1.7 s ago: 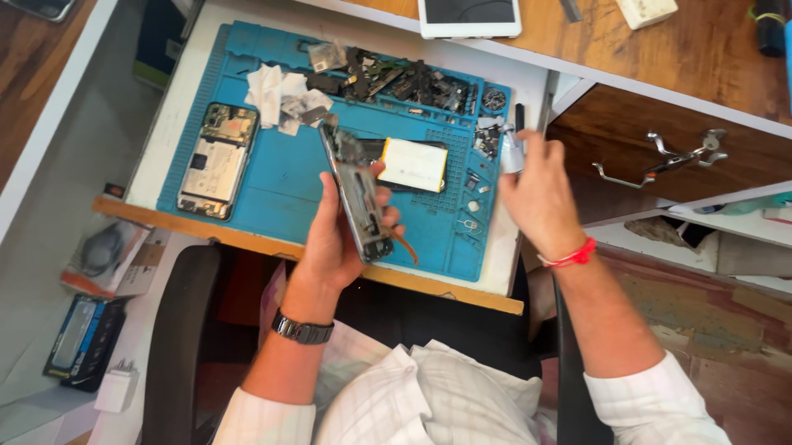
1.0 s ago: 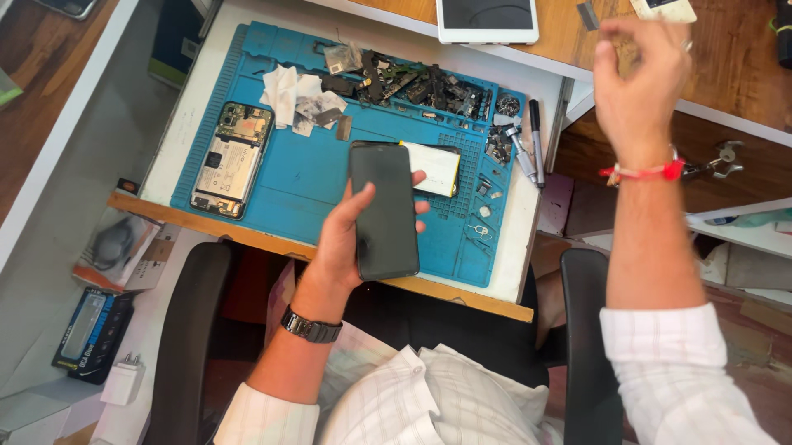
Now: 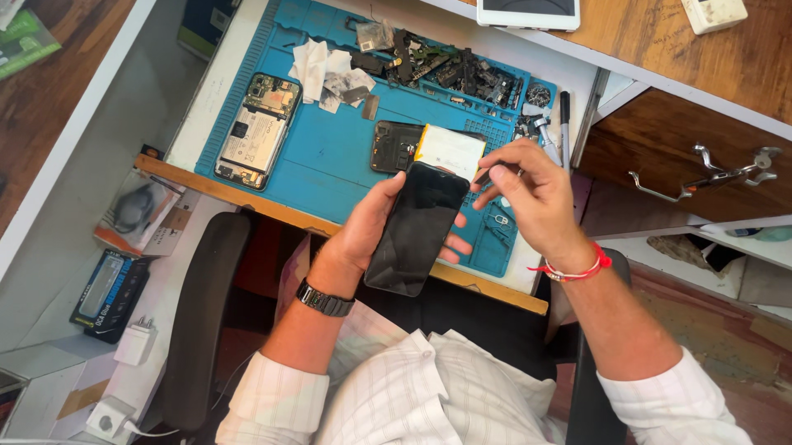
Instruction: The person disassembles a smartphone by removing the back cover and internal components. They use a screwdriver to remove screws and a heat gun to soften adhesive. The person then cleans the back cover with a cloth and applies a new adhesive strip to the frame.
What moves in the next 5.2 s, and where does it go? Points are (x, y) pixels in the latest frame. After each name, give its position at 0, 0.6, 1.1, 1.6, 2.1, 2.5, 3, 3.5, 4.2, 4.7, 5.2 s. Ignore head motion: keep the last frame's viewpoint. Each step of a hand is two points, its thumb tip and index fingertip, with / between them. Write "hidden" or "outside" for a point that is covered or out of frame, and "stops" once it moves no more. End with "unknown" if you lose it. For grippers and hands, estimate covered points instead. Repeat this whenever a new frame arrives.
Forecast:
gray and black phone midframe: (416, 230) (415, 241) (415, 243) (414, 248) (419, 250) (421, 253) (422, 256) (436, 280) (460, 300) stops
phone display panel with orange flex cable: (416, 230) (415, 241) (415, 243) (414, 248) (419, 250) (421, 253) (422, 256) (436, 280) (460, 302) stops
thin metal pry blade: (480, 180) (453, 183) (451, 187) (444, 190) (457, 191) (463, 196) (466, 201) (468, 225) (463, 272) stops
left hand: (401, 170)/(458, 186) (417, 187)/(462, 216) (420, 188)/(461, 228) (423, 190)/(458, 225) (429, 195)/(468, 213) (431, 200)/(474, 205) (434, 204)/(475, 206) (436, 229)/(481, 239) (493, 315)/(453, 275) (487, 315)/(446, 264) (495, 322)/(449, 265)
right hand: (493, 171)/(483, 163) (467, 192)/(466, 178) (458, 197)/(459, 183) (453, 198)/(451, 184) (462, 199)/(456, 188) (468, 203)/(460, 194) (470, 209)/(458, 204) (474, 232)/(468, 226) (475, 281)/(469, 272) (471, 278)/(459, 263) (472, 278)/(459, 264)

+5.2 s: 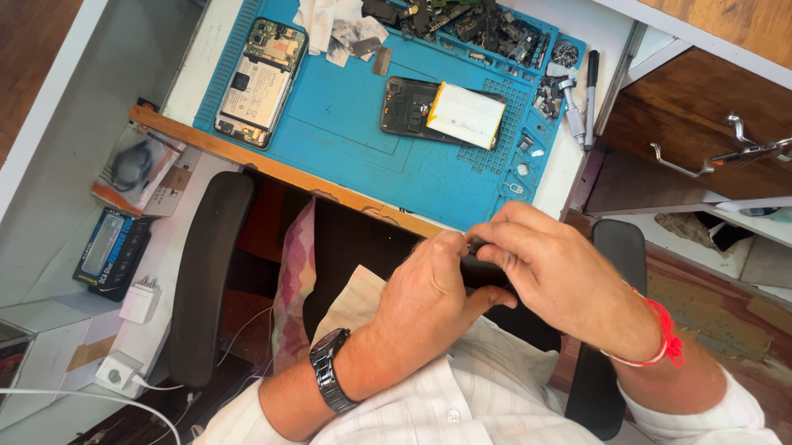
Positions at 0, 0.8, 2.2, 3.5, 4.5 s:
gray and black phone midframe: (476, 272) (479, 271) (490, 281) (466, 287) (463, 278)
phone display panel with orange flex cable: (476, 274) (479, 275) (491, 288) (464, 295) (462, 283)
thin metal pry blade: (475, 246) (481, 257) (488, 259) (493, 252) (486, 236)
left hand: (508, 301)/(465, 239) (499, 289)/(464, 251) (512, 314)/(474, 272) (465, 264)/(473, 243) (440, 250)/(456, 232)
right hand: (489, 254)/(475, 239) (497, 276)/(498, 257) (529, 282)/(498, 261) (523, 255)/(490, 250) (508, 249)/(492, 229)

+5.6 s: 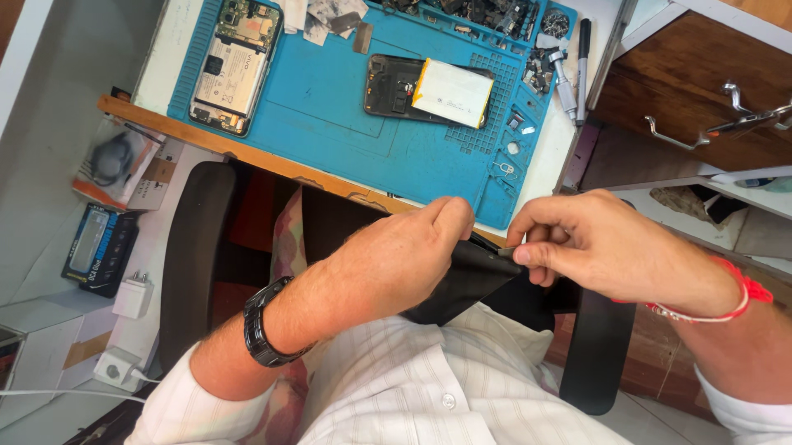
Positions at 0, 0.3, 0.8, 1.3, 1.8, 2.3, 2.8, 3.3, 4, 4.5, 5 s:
phone display panel with orange flex cable: (462, 281) (464, 282) (462, 281) (454, 280) (458, 286) (453, 288) (451, 283) (445, 282) (449, 277) stops
thin metal pry blade: (506, 253) (509, 255) (509, 255) (514, 255) (517, 266) (514, 266) (515, 263) (515, 265) (504, 255) (507, 258) (508, 260)
left hand: (446, 240)/(454, 228) (448, 244)/(458, 231) (452, 246)/(465, 236) (457, 247)/(481, 240) (448, 261)/(483, 256) (450, 254)/(479, 259) (443, 247)/(472, 251) (436, 242)/(471, 245) (479, 247)/(473, 230) (481, 232)/(477, 227) (473, 230)/(484, 230)
right hand: (511, 251)/(512, 250) (511, 257)/(517, 257) (515, 257)/(519, 259) (536, 273)/(526, 250) (535, 269)/(525, 272) (534, 272)/(523, 268) (523, 284)/(526, 262) (518, 277)/(519, 267) (519, 259)/(511, 269) (514, 252)/(506, 268) (517, 252)/(510, 272)

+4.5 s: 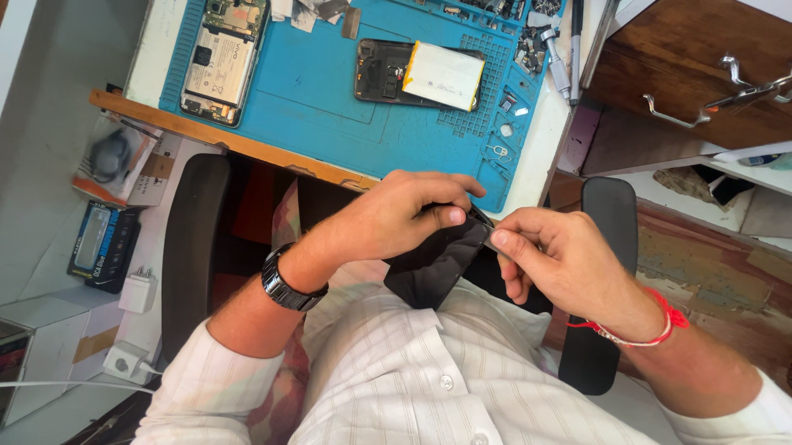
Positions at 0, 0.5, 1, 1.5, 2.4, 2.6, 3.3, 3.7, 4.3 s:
gray and black phone midframe: (442, 253) (445, 255) (447, 256) (442, 255) (440, 236) (436, 231) (418, 197) (418, 187) (392, 159)
phone display panel with orange flex cable: (436, 260) (439, 261) (440, 262) (435, 263) (406, 263) (409, 264) (455, 355) (502, 358) (562, 325)
thin metal pry blade: (493, 241) (492, 242) (490, 242) (473, 258) (459, 286) hidden hidden hidden hidden
left hand: (464, 215)/(461, 210) (456, 213)/(468, 213) (455, 214)/(465, 213) (450, 216)/(452, 219) (397, 226)/(407, 248) (409, 233)/(442, 232) (400, 179)/(406, 130) (390, 165)/(387, 113) (363, 136)/(349, 88)
right hand: (499, 235)/(492, 251) (502, 234)/(496, 255) (499, 233)/(493, 253) (482, 262)/(480, 278) (456, 298)/(457, 283) (454, 299)/(446, 274) (474, 336)/(474, 323) (520, 351)/(525, 328) (597, 320)/(608, 300)

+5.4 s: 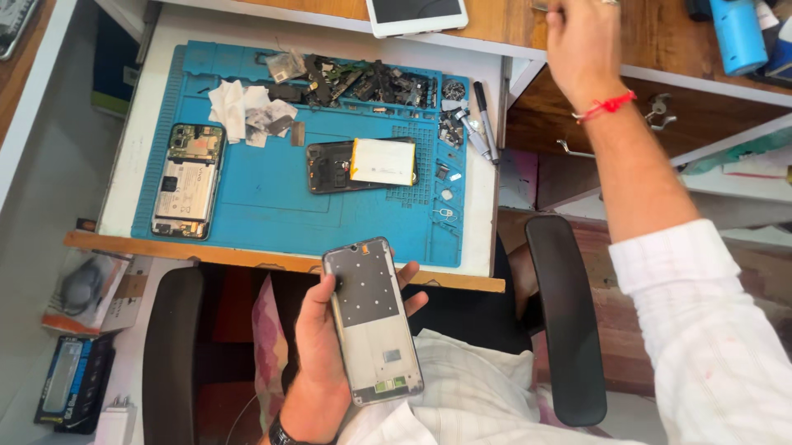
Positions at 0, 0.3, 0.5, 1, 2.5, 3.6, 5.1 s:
gray and black phone midframe: (372, 321) (364, 308) (364, 301) (372, 299) (358, 241) (352, 224) (277, 224)
blue electric glue remover tool: (738, 33) (742, 20) (746, 12) (780, 20) (455, 326) (444, 350) (422, 357)
left hand: (329, 274)/(370, 248) (294, 256)/(367, 231) (297, 249)/(337, 210) (306, 245)/(349, 207) (333, 173)/(393, 167) (306, 159)/(364, 140) (190, 252)/(229, 200)
right hand: (565, 9)/(566, 13) (741, 14)/(763, 0) (731, 33)/(773, 7) outside/(739, 9) (466, 358)/(406, 324) (447, 376)/(398, 322) (418, 369)/(384, 302)

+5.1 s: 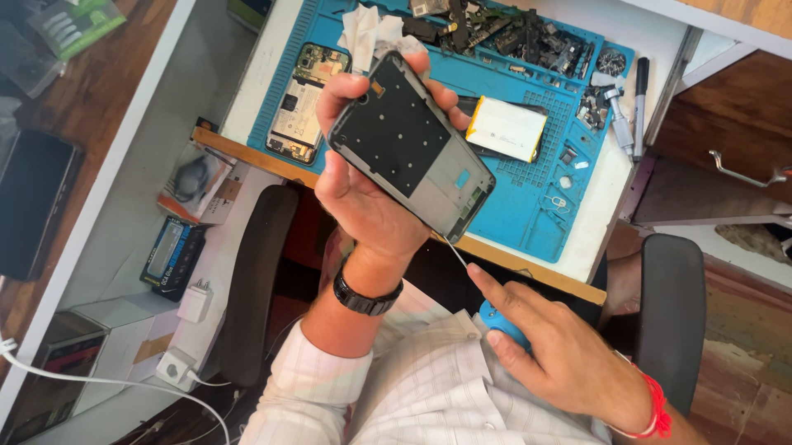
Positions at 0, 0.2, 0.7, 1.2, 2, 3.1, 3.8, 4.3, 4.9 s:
gray and black phone midframe: (413, 146) (420, 152) (436, 161) (450, 167) (474, 178) (475, 121) (463, 112) (468, 112) (510, 139)
blue electric glue remover tool: (506, 326) (502, 325) (498, 324) (496, 320) (499, 316) (519, 325) (515, 336) (515, 337) (544, 282)
left hand: (330, 149)/(374, 109) (342, 152)/(384, 109) (364, 160)/(410, 115) (383, 166)/(427, 116) (419, 183)/(459, 130) (491, 199)/(405, 132) (491, 191)/(398, 155) (496, 192)/(405, 160) (542, 231)/(431, 188)
right hand: (491, 337)/(476, 261) (489, 337)/(472, 258) (487, 333)/(471, 250) (482, 329)/(468, 243) (485, 325)/(471, 237) (510, 339)/(481, 262) (503, 351)/(473, 266) (503, 351)/(474, 265) (518, 255)/(557, 211)

